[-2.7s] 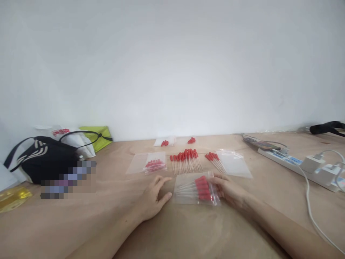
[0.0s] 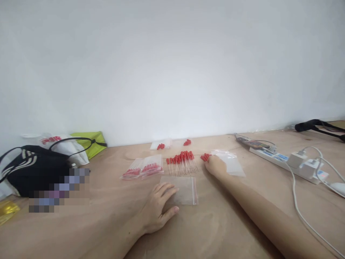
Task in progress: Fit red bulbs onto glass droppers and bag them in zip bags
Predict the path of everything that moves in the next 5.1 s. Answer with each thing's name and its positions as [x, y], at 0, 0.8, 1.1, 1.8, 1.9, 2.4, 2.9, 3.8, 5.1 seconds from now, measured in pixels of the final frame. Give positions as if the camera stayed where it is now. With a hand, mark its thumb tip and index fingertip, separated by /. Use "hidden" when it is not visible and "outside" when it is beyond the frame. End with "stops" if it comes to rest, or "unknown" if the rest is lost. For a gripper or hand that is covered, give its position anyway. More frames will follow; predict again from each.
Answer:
clear zip bag: [180, 191] [186, 193] [188, 192] [187, 191] [189, 191] [188, 191] [189, 192] stops
glass dropper with red bulb: hidden [217, 176] [214, 176] [212, 175] [208, 179] [196, 187] [190, 191] [191, 195] [191, 195]
glass dropper with red bulb: hidden hidden hidden hidden hidden hidden hidden [209, 164] [219, 173]
left hand: [176, 209]/[180, 192] [170, 204]/[178, 192] [172, 205]/[179, 195] [172, 205]/[179, 193] [172, 205]/[179, 193] [174, 206]/[179, 189] [175, 206]/[182, 191] [171, 201]/[180, 195] [173, 203]/[180, 194]
right hand: [207, 161]/[207, 164] [213, 172]/[219, 162] [212, 170]/[219, 164] [213, 169]/[217, 167] [212, 170]/[215, 170] [204, 191]/[207, 186] [199, 191]/[196, 192] [206, 164]/[208, 169] [220, 167]/[225, 165]

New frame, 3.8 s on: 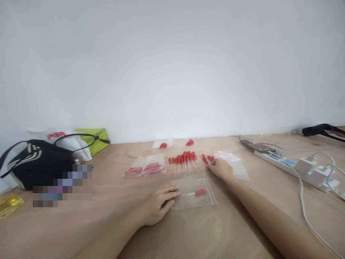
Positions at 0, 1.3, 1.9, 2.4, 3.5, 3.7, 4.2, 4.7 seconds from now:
glass dropper with red bulb: [212, 165] [222, 175] [205, 184] [195, 191] stops
glass dropper with red bulb: hidden hidden hidden hidden [218, 167] [223, 174] [205, 182] hidden
right hand: [209, 165]/[211, 170] [224, 169]/[229, 167] [208, 184]/[212, 182] [203, 193]/[205, 200] [216, 163]/[220, 151] [223, 170]/[229, 162] [210, 178]/[212, 179] unknown

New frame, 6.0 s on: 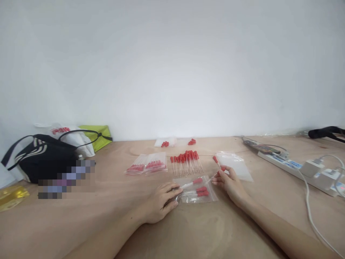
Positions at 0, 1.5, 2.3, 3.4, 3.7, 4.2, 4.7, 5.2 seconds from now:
glass dropper with red bulb: [216, 174] [191, 184] stops
glass dropper with red bulb: [218, 164] [222, 169] [219, 173] [218, 176] [218, 176] [207, 184] [195, 185] [194, 189]
right hand: [216, 171]/[220, 169] [221, 163]/[221, 156] [219, 170]/[226, 168] [221, 173]/[224, 168] [220, 173]/[224, 169] [209, 186]/[209, 184] [206, 184]/[207, 183] [206, 172]/[206, 182]

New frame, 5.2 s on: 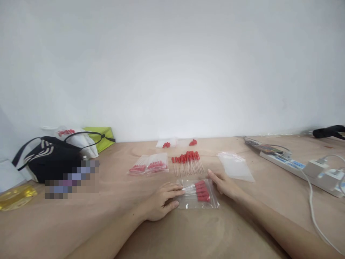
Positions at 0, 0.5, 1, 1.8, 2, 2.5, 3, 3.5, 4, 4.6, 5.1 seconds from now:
clear zip bag: [197, 194] [192, 198] [177, 205] [146, 164] stops
clear zip bag: [236, 166] [236, 166] [236, 166] [231, 163] [230, 168] [225, 174] [181, 200] [188, 199] hidden hidden [188, 192]
glass dropper with red bulb: hidden hidden hidden hidden hidden hidden hidden hidden [202, 163] [204, 159] [223, 172]
left hand: [177, 204]/[187, 194] [171, 189]/[169, 184] [179, 195]/[173, 190] [145, 159]/[144, 152] [154, 167]/[155, 164] [162, 184]/[166, 184] [164, 185]/[172, 180] [179, 210]/[187, 195] unknown
right hand: [207, 172]/[207, 182] [202, 192]/[202, 194] [193, 207]/[191, 208] [228, 174]/[237, 181] [226, 181]/[233, 185] [222, 173]/[225, 178] [196, 197]/[193, 193] [201, 182]/[198, 183] [201, 162]/[201, 163] [205, 165]/[206, 169] [219, 168]/[218, 166]

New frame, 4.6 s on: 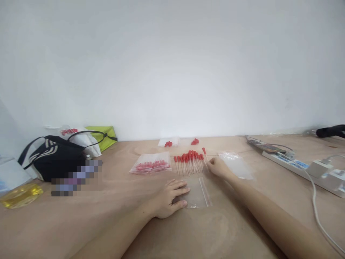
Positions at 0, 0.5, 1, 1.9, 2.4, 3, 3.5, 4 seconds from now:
glass dropper with red bulb: [206, 158] [226, 172] [221, 174] [199, 187] [198, 189] [198, 194] stops
glass dropper with red bulb: hidden hidden hidden hidden hidden [206, 164] [220, 166] [216, 176]
right hand: [208, 164]/[209, 168] [222, 167]/[220, 165] [218, 169]/[228, 161] [205, 189]/[206, 186] [205, 191]/[204, 191] [207, 163]/[206, 161] [219, 162]/[227, 151] [217, 171]/[220, 172]

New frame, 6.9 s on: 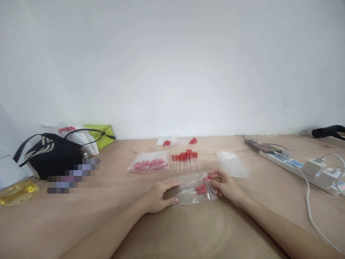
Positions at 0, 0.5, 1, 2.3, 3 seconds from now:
glass dropper with red bulb: [204, 180] [193, 187] stops
glass dropper with red bulb: hidden hidden [194, 158] [219, 172] [205, 179]
left hand: [178, 201]/[182, 184] [179, 200]/[184, 189] [178, 201]/[183, 190] [178, 200]/[185, 191] [178, 199]/[183, 184]
right hand: [207, 181]/[210, 177] [207, 171]/[209, 175] [189, 157]/[191, 153] [220, 167]/[226, 167] [210, 176]/[215, 176]

